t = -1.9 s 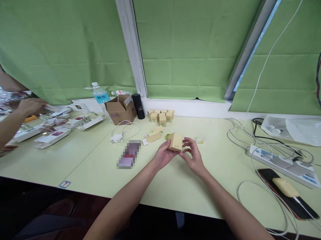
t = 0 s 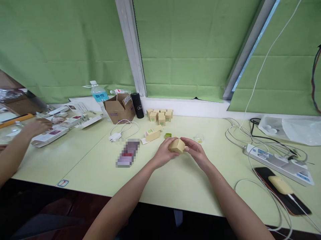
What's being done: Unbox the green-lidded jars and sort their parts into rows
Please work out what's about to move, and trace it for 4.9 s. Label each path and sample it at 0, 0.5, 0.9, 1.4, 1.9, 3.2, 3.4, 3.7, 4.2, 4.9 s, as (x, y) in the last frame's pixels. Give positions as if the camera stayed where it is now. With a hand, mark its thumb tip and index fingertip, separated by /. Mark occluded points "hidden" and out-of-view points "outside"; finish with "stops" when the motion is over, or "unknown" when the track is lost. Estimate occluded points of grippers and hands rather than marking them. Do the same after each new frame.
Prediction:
small yellow carton: (177, 145) (178, 149) (181, 150) (176, 144) (173, 142) (180, 147) (179, 148) (179, 151) (179, 155) (184, 148)
left hand: (181, 154)/(179, 140) (178, 152)/(181, 146) (174, 151)/(182, 146) (180, 150)/(175, 139) (181, 148)/(172, 139) (176, 145)/(178, 149) (175, 145)/(178, 148) (176, 149)/(178, 149) (175, 150)/(175, 154) (166, 134)/(163, 136)
right hand: (185, 147)/(181, 139) (182, 151)/(182, 142) (184, 155)/(183, 141) (190, 139)/(191, 138) (182, 148)/(184, 136) (181, 154)/(178, 143) (182, 155)/(178, 144) (183, 157)/(176, 147) (183, 159)/(176, 150) (187, 152)/(181, 144)

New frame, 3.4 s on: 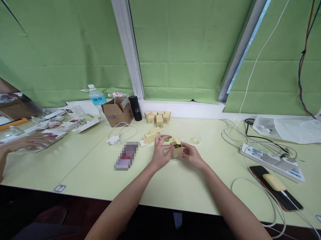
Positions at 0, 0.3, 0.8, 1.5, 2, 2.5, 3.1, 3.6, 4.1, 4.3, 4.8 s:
small yellow carton: (177, 149) (177, 153) (177, 156) (182, 150) (182, 150) (180, 152) (181, 140) (180, 141) (180, 144) stops
green jar lid: hidden hidden hidden (166, 138) (166, 141) (162, 146) (170, 151) (174, 157) (172, 152) (170, 151) (168, 150)
pale pink ball: hidden hidden hidden hidden hidden (165, 148) (170, 153) (176, 159) hidden hidden hidden
left hand: (173, 147)/(176, 150) (173, 150)/(176, 151) (173, 152)/(173, 156) (163, 136)/(161, 138) (166, 138)/(162, 141) (163, 142)/(162, 142) (177, 149)/(177, 147) (180, 150)/(180, 151) (181, 152)/(177, 158) (179, 150)/(178, 152) (177, 150)/(177, 151)
right hand: (179, 156)/(175, 145) (181, 158)/(174, 149) (180, 160)/(174, 151) (185, 153)/(179, 145) (186, 156)/(184, 147) (186, 158)/(182, 149) (185, 137)/(185, 130) (184, 137)/(183, 131) (184, 138)/(184, 139) stops

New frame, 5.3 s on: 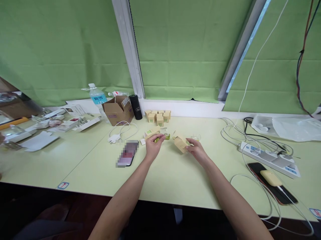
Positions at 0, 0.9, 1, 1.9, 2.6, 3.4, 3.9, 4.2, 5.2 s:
small yellow carton: (181, 144) (173, 150) stops
green jar lid: (157, 139) hidden hidden (163, 144) (162, 143) (162, 138) (166, 135) (168, 136) (165, 139)
left hand: (165, 136)/(164, 137) (168, 142)/(171, 142) (169, 143)/(173, 141) (167, 140)/(170, 137) (167, 139)/(169, 137) (163, 138)/(165, 130) (164, 135)/(170, 135) (169, 137)/(169, 133) (166, 141)/(169, 135)
right hand: (186, 147)/(184, 140) (173, 142)/(167, 136) (175, 142)/(168, 136) (200, 140)/(195, 133) (201, 137)/(197, 130) (179, 142)/(177, 133) (168, 141)/(169, 136) (174, 141)/(170, 135) (172, 143)/(167, 138)

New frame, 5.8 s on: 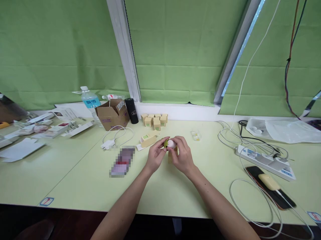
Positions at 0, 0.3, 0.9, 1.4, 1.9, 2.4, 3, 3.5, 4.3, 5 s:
green jar lid: (166, 144) (163, 140) (161, 139) (162, 139) (162, 139) (162, 139) (162, 139) (163, 140) (168, 144) (161, 139)
pale pink ball: (171, 143) (177, 134) (182, 136) (183, 136) (183, 136) hidden hidden hidden hidden hidden
tiny yellow-green insert: hidden (163, 140) hidden hidden hidden hidden hidden hidden hidden (176, 131)
left hand: (168, 148)/(169, 138) (167, 145)/(163, 136) (164, 142)/(160, 134) (164, 143)/(160, 134) (165, 143)/(161, 134) (164, 142)/(160, 134) (164, 142)/(160, 134) (166, 145)/(164, 135) (170, 148)/(170, 139) (162, 141)/(160, 134)
right hand: (170, 147)/(169, 141) (176, 136)/(175, 130) (183, 137)/(182, 137) (185, 138)/(183, 132) (185, 137)/(183, 133) (184, 142)/(181, 139) (186, 143)/(181, 135) (170, 140)/(167, 140) (172, 144)/(168, 146) (178, 131)/(176, 133)

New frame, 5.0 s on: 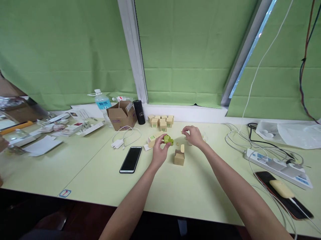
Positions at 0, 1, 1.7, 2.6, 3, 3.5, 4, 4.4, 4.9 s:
small yellow carton: (179, 158) (179, 158) (179, 158) (189, 144) (185, 142) (185, 143) (188, 145) (186, 146) (190, 144)
green jar lid: (168, 139) (172, 127) hidden hidden (173, 135) stops
tiny yellow-green insert: (183, 133) (182, 139) (182, 139) hidden hidden hidden hidden hidden hidden
left hand: (169, 141)/(167, 134) (174, 131)/(172, 126) (176, 134)/(174, 131) (177, 131)/(179, 126) (183, 149)/(180, 135) (181, 150)/(178, 139) (183, 152)/(180, 142) (182, 155)/(177, 146) (181, 152)/(180, 146)
right hand: (184, 132)/(182, 134) (192, 148)/(189, 146) (192, 149)/(188, 145) (190, 149)/(188, 140) (191, 144)/(183, 140) (188, 147)/(183, 145) (187, 147)/(187, 145) (184, 148)/(185, 144) (193, 143)/(188, 144)

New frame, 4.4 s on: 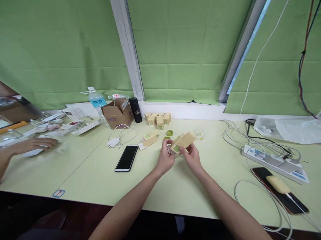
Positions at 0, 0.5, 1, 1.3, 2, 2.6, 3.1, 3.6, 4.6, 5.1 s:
small yellow carton: (182, 143) (186, 142) (188, 140) (185, 141) (183, 146) (181, 149) (180, 148) (178, 148) (153, 135) (149, 135)
small yellow carton: (150, 140) (150, 140) (150, 140) (150, 140) (150, 140) (150, 137) (149, 137) (148, 137) (141, 135) (137, 134)
left hand: (178, 153)/(173, 144) (177, 150)/(176, 144) (174, 151)/(178, 143) (180, 155)/(182, 151) (181, 149)/(178, 151) (154, 139)/(158, 137) (152, 141)/(151, 136) (155, 140)/(150, 135) (150, 133)/(146, 131) (149, 135)/(145, 132)
right hand: (180, 146)/(182, 142) (189, 141)/(184, 141) (190, 141)/(187, 141) (185, 143)/(187, 140) (183, 146)/(184, 142) (184, 145)/(183, 144) (184, 144)/(182, 143) (180, 146)/(180, 146) (171, 142)/(172, 139) (177, 157)/(176, 152)

